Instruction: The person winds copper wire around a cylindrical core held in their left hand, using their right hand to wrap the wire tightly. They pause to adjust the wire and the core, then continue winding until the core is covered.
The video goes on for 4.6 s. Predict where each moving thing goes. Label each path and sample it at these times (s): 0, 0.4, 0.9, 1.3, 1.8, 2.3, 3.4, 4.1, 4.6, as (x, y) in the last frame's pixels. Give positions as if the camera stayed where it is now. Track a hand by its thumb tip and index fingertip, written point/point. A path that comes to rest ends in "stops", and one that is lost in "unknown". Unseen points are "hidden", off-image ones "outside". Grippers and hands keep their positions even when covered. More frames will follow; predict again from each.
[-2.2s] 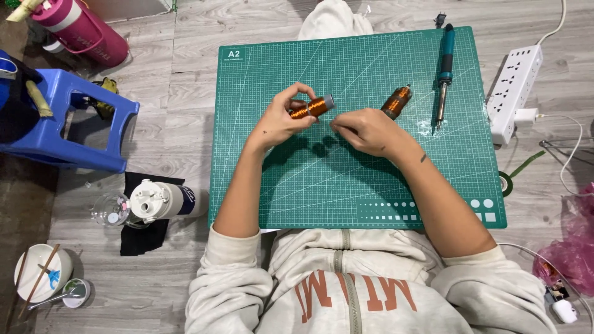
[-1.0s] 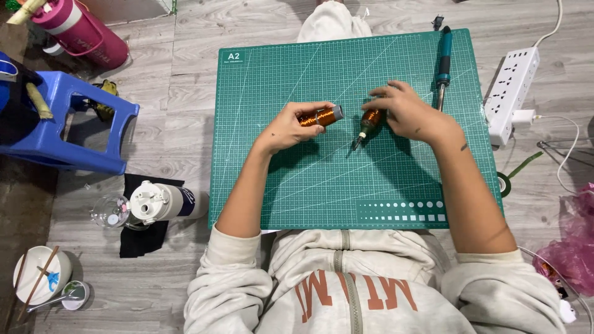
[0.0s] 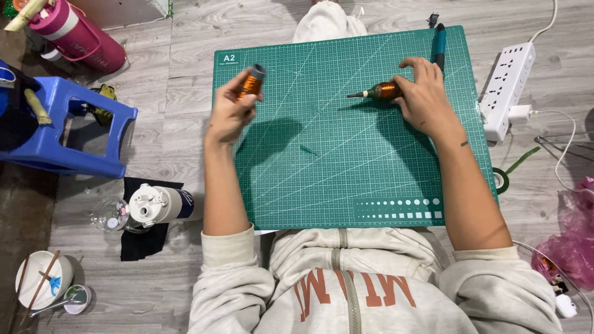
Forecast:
grey tube wound with copper wire: (250, 85) (180, 82) (188, 83) (190, 82) (219, 84) (274, 90) (304, 118) (306, 127) (310, 136)
left hand: (256, 97)/(252, 64) (188, 91)/(179, 61) (199, 93)/(187, 56) (202, 94)/(190, 58) (230, 105)/(225, 58) (281, 102)/(287, 69) (305, 129)/(315, 106) (306, 141)/(319, 119) (306, 148)/(322, 128)
right hand: (397, 97)/(395, 82) (401, 95)/(401, 78) (400, 98)/(402, 82) (396, 104)/(399, 74) (292, 87)/(290, 32) (305, 93)/(300, 96) (330, 129)/(324, 135) (333, 127)/(319, 123) (334, 115)/(329, 123)

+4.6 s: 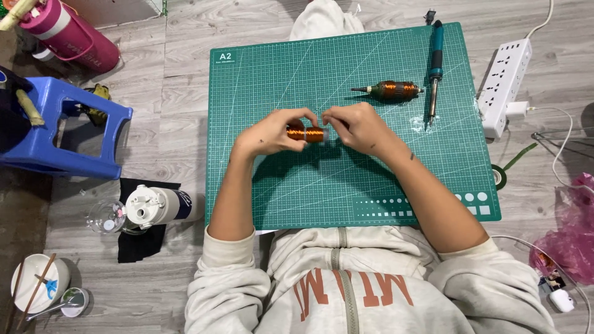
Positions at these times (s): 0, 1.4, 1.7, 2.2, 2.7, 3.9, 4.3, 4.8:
grey tube wound with copper wire: (306, 135) (300, 127) (302, 124) (304, 130) (310, 114) (300, 89) stops
left hand: (303, 146)/(318, 126) (299, 139)/(311, 120) (304, 137)/(317, 114) (301, 142)/(314, 122) (314, 129)/(325, 105) (302, 93)/(306, 74) (303, 97)/(306, 79) (303, 91)/(304, 78)
right hand: (330, 113)/(325, 121) (327, 119)/(322, 125) (326, 122)/(321, 131) (330, 118)/(325, 119) (330, 112)/(322, 112) (350, 88)/(340, 83) (357, 81)/(347, 80) (374, 70)/(363, 71)

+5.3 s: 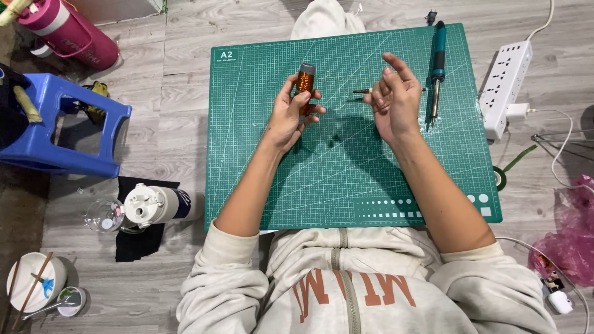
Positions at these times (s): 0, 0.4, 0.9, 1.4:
right hand: (385, 68)/(384, 52) (389, 64)/(389, 51) (388, 75)/(386, 46) (400, 63)/(386, 89)

